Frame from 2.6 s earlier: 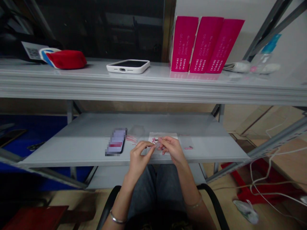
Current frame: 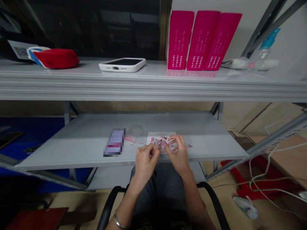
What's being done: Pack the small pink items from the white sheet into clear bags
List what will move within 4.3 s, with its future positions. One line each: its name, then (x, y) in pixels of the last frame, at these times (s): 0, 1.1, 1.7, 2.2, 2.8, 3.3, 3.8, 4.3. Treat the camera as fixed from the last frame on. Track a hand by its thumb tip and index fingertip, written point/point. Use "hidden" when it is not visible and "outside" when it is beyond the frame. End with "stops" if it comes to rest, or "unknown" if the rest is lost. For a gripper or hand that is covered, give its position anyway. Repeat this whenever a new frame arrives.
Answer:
clear zip bag with red seal: (161, 146) (156, 155) (153, 151) (158, 152) (156, 149) (159, 154) stops
left hand: (158, 149)/(157, 156) (162, 161)/(162, 148) (159, 155)/(157, 144) (165, 157)/(163, 144) (160, 152)/(159, 141) (162, 155)/(161, 145) stops
right hand: (168, 145)/(167, 141) (164, 152)/(161, 149) (168, 150)/(168, 151) (164, 148)/(163, 146) (174, 146)/(173, 145) (174, 144)/(174, 143) (171, 143)/(170, 142) (174, 147)/(172, 145)

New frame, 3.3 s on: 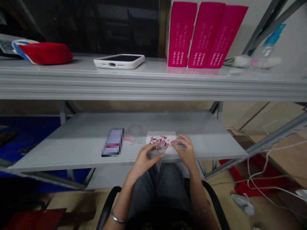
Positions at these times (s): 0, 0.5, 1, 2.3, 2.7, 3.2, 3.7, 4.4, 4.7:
left hand: (161, 156)/(160, 145) (161, 156)/(160, 145) (162, 156)/(160, 144) (160, 153)/(158, 141) (161, 155)/(158, 141) (162, 158)/(160, 142) (162, 157)/(161, 145) (160, 155)/(159, 144) (157, 150)/(157, 143)
right hand: (173, 144)/(173, 143) (170, 143)/(169, 141) (173, 146)/(171, 145) (165, 149)/(168, 149) (167, 149)/(168, 149) (172, 144)/(171, 143) (166, 147)/(163, 145) stops

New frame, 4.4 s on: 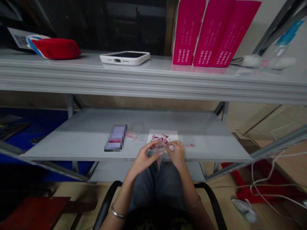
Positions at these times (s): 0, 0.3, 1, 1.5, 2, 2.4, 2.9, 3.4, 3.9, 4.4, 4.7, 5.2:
clear zip bag with red seal: (159, 154) (157, 153) (157, 151) (156, 150) (155, 149) (155, 149) (154, 149) (156, 149) (156, 149) (156, 149) (158, 148) (159, 152)
left hand: (161, 153)/(161, 142) (158, 147)/(159, 141) (160, 153)/(160, 141) (160, 154)/(160, 142) (158, 152)/(158, 140) (157, 151)/(157, 140) (156, 151)/(156, 141) (159, 151)/(158, 141) (159, 151)/(158, 140) (158, 150)/(156, 141) (162, 151)/(156, 144) (157, 146)/(157, 148)
right hand: (167, 146)/(167, 146) (166, 148)/(166, 145) (167, 148)/(166, 146) (163, 144)/(162, 142) (167, 144)/(168, 142) (167, 144)/(167, 143) (167, 141)/(167, 142) (165, 142)/(163, 141) (170, 142)/(168, 142) (163, 156)/(161, 145) (160, 152)/(159, 140) (165, 146)/(164, 146)

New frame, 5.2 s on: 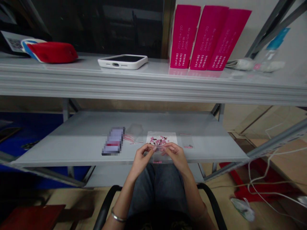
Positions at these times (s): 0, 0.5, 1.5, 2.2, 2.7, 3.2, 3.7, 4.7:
clear zip bag with red seal: (158, 155) (158, 155) (158, 155) (161, 155) (168, 152) (185, 144) (186, 138) (187, 141)
left hand: (155, 149)/(156, 150) (156, 149)/(156, 151) (158, 150)/(158, 150) (159, 149)/(160, 151) (165, 147)/(163, 149) (181, 137)/(181, 140) (184, 127)/(182, 124) (135, 139)/(135, 132)
right hand: (164, 148)/(163, 148) (164, 150)/(163, 150) (162, 151)/(160, 151) (162, 150)/(161, 151) (172, 147)/(169, 146) (190, 138)/(187, 137) (189, 134)/(189, 131) (152, 144)/(149, 143)

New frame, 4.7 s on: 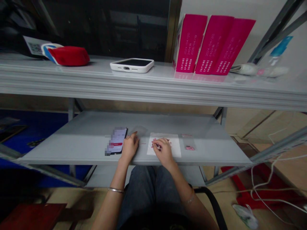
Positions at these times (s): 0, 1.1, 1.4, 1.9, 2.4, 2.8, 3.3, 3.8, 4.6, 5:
clear zip bag with red seal: (138, 135) (154, 143) (157, 146) (161, 150) (160, 153) (160, 152) (162, 153) (163, 153) (167, 156) (172, 149)
left hand: (138, 139)/(138, 132) (157, 150)/(157, 141) (159, 151)/(159, 142) (161, 152)/(161, 159) (161, 151)/(161, 161) (162, 152)/(161, 161) (161, 151)/(160, 158) (160, 151)/(160, 152) (163, 160)/(165, 148) (157, 149)/(159, 147)
right hand: (155, 145)/(152, 144) (160, 144)/(159, 139) (162, 145)/(160, 146) (162, 149)/(161, 150) (161, 148)/(160, 155) (162, 148)/(160, 155) (163, 150)/(163, 154) (165, 152)/(166, 156) (164, 167)/(164, 144) (167, 154)/(172, 144)

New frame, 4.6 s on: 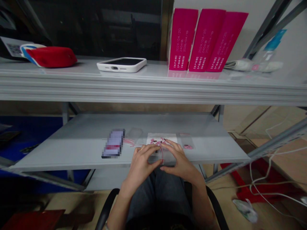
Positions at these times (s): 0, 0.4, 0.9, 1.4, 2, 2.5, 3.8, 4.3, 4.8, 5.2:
clear zip bag with red seal: (165, 157) (170, 149) (183, 142) (180, 138) (176, 137) (179, 138) (176, 137) (179, 138) (176, 138) (175, 137)
left hand: (161, 161)/(162, 148) (154, 150)/(157, 147) (152, 152)/(154, 151) (152, 143)/(152, 142) (170, 132)/(173, 131) (152, 140)/(155, 137) (168, 133)/(170, 130) (167, 152)/(169, 152) (164, 133)/(165, 131) (169, 134)/(173, 131)
right hand: (162, 168)/(161, 145) (165, 155)/(169, 144) (177, 143)/(187, 139) (173, 138)/(183, 133) (171, 139)/(179, 132) (172, 137)/(182, 132) (171, 138)/(179, 132) (172, 138)/(181, 132) (171, 139)/(179, 132) (170, 139)/(178, 132)

